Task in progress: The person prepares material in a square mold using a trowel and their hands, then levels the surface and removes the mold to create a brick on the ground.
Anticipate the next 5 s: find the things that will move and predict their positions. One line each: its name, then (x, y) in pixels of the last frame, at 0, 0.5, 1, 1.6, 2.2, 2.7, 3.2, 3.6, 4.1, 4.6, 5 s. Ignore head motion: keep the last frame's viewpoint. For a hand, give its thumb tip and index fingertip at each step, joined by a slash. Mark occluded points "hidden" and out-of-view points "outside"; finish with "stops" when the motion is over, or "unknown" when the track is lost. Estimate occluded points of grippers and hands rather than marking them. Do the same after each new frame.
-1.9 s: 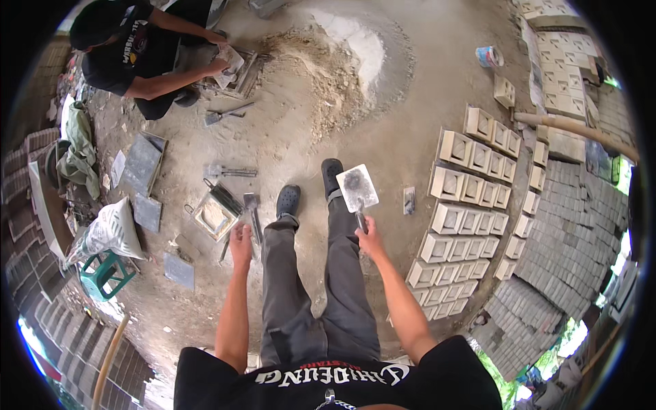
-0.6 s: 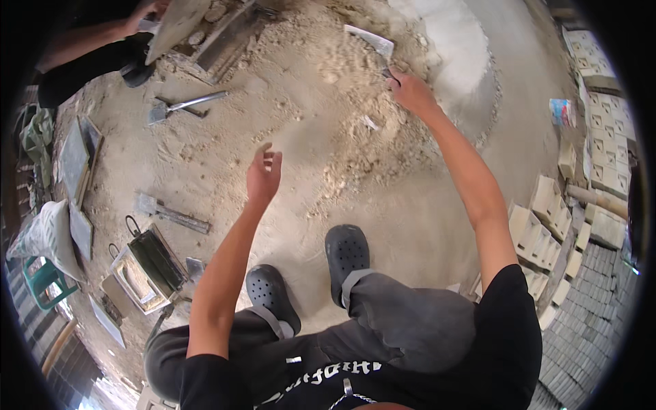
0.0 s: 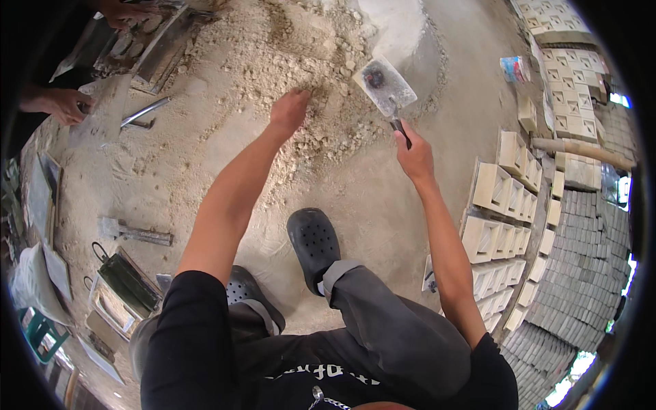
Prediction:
square metal trowel with black handle: (387, 91) (426, 114) (374, 159) (327, 148) (338, 180) (321, 145) (360, 90) (328, 66) (305, 78) (308, 67) (308, 38)
small white scrap: (338, 111) (357, 119) (386, 152) (417, 191) stops
left hand: (305, 103)/(305, 98) (366, 131)/(360, 132) (315, 168)/(326, 150) (285, 176)/(273, 154) (284, 165)/(279, 142) (306, 179)/(302, 153) (279, 159)/(267, 135) (289, 162)/(277, 131) (285, 156)/(279, 128) (274, 153)/(261, 124) (266, 158)/(245, 133)
right hand: (397, 132)/(401, 120) (432, 157)/(436, 149) (395, 190)/(393, 179) (349, 159)/(346, 171) (359, 196)/(353, 203) (337, 151)/(336, 152) (362, 127)/(369, 113) (321, 98)/(325, 84) (329, 117)/(327, 100) (328, 108)/(328, 92) (320, 67)/(319, 56)

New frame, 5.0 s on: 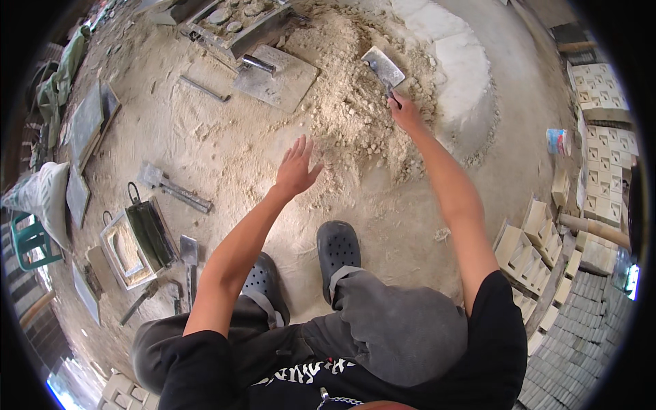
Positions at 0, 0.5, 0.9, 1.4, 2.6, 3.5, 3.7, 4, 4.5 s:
square metal trowel with black handle: (384, 70) (364, 106) (411, 138) (377, 115) (362, 194) (370, 109) (383, 82) (352, 101) (393, 137)
left hand: (322, 165)/(310, 138) (333, 122)/(316, 100) (331, 135)/(316, 115) (332, 137)/(320, 123) (313, 99)/(308, 87) (338, 110)/(329, 102) (337, 126)/(321, 105) (329, 129)/(309, 108) (333, 117)/(331, 102)
right hand: (389, 100)/(390, 89) (387, 147)/(388, 129) (396, 166)/(406, 157) (374, 160)/(381, 145) (373, 213)/(369, 209) (381, 160)/(386, 144) (385, 124)/(387, 109) (377, 134)/(371, 117) (396, 173)/(398, 162)

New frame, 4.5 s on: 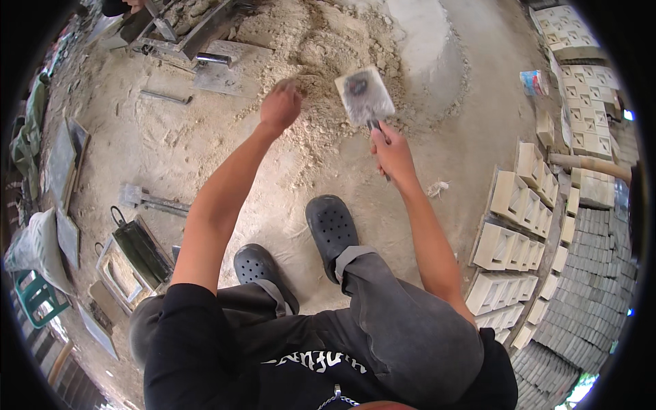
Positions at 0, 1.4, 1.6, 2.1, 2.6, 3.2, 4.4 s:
square metal trowel with black handle: (365, 99) (344, 111) (352, 111) (360, 123) (325, 123) (138, 260) (119, 276)
left hand: (301, 94)/(297, 79) (291, 92)/(288, 79) (248, 109)/(238, 122) (182, 226)/(174, 215) (100, 309)/(97, 305) (106, 276)/(104, 264) (107, 275)/(104, 257)
right hand: (375, 134)/(376, 124) (357, 138)/(353, 131) (369, 137)/(363, 135) (374, 127)/(377, 139) (366, 143)/(376, 159) (145, 262)/(159, 251) (116, 268)/(122, 252)

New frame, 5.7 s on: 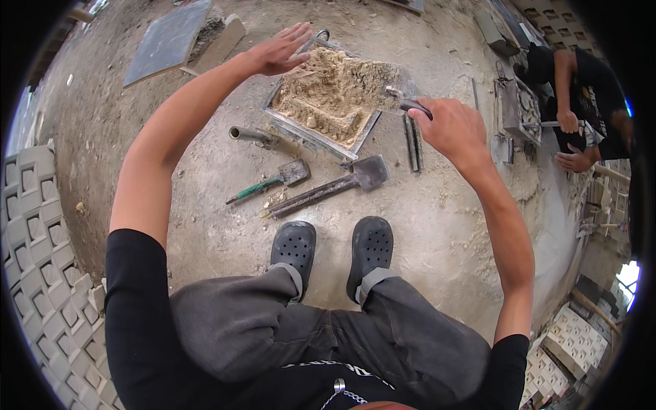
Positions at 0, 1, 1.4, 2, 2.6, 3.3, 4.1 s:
square metal trowel with black handle: (379, 86) (363, 42) (310, 56) (354, 41) (300, 65) (341, 47) (462, 90)
left hand: (309, 62)/(314, 34) (349, 111)/(335, 85) (323, 120)/(276, 101) (339, 122)/(295, 92) (322, 108)/(256, 94) (352, 129)/(310, 92) (373, 124)/(343, 83)
right hand: (417, 112)/(424, 107) (394, 64)/(397, 61) (355, 66)/(358, 58) (398, 56)/(400, 50) (350, 68)/(350, 59) (387, 54)/(388, 44) (475, 132)/(471, 133)

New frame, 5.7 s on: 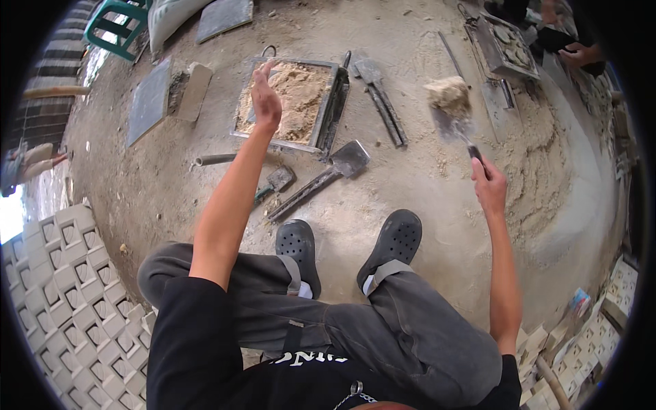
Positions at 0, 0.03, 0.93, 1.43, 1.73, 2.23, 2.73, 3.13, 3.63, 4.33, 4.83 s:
square metal trowel with black handle: (451, 115) (439, 107) (310, 66) (332, 56) (337, 55) (306, 64) (333, 43) (340, 49) (343, 54) (304, 63) (302, 44)
left hand: (257, 72)/(271, 63) (255, 76)/(269, 65) (276, 90)/(273, 78) (315, 98)/(293, 78) (321, 96)/(299, 73) (277, 96)/(257, 80) (281, 76)/(273, 73) (288, 71)/(281, 73) (287, 74)/(280, 77) (257, 86)/(252, 82) (292, 89)/(274, 70)
right hand: (474, 162)/(475, 157) (465, 151)/(466, 145) (359, 90)/(358, 75) (375, 87)/(379, 72) (378, 86)/(381, 73) (345, 89)/(346, 74) (368, 71)/(373, 60) (374, 79)/(380, 68) (377, 85)/(383, 71) (338, 88)/(341, 73) (334, 70)/(338, 57)

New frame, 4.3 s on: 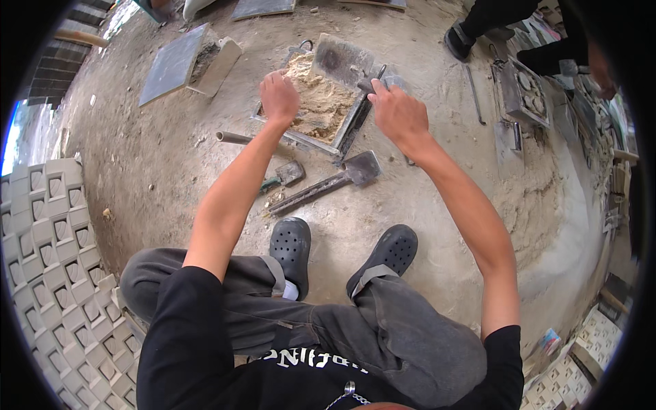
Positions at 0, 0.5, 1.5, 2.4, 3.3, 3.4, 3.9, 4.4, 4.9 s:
square metal trowel with black handle: (345, 65) (348, 46) (331, 60) (367, 37) (345, 65) (351, 61) (316, 53) (295, 70) (282, 87)
left hand: (288, 76)/(283, 71) (322, 87)/(309, 65) (304, 86)/(289, 68) (330, 78)/(317, 54) (321, 85)/(297, 68) (319, 94)/(292, 77) (319, 112)/(271, 108) (316, 131)/(266, 127) (316, 141)/(294, 119)
right hand: (373, 96)/(377, 84) (373, 79)/(378, 68) (376, 101)/(368, 83) (399, 89)/(400, 71) (381, 100)/(382, 86) (382, 97)/(384, 85) (342, 79)/(349, 72) (331, 92)/(333, 80) (313, 116)/(319, 102)

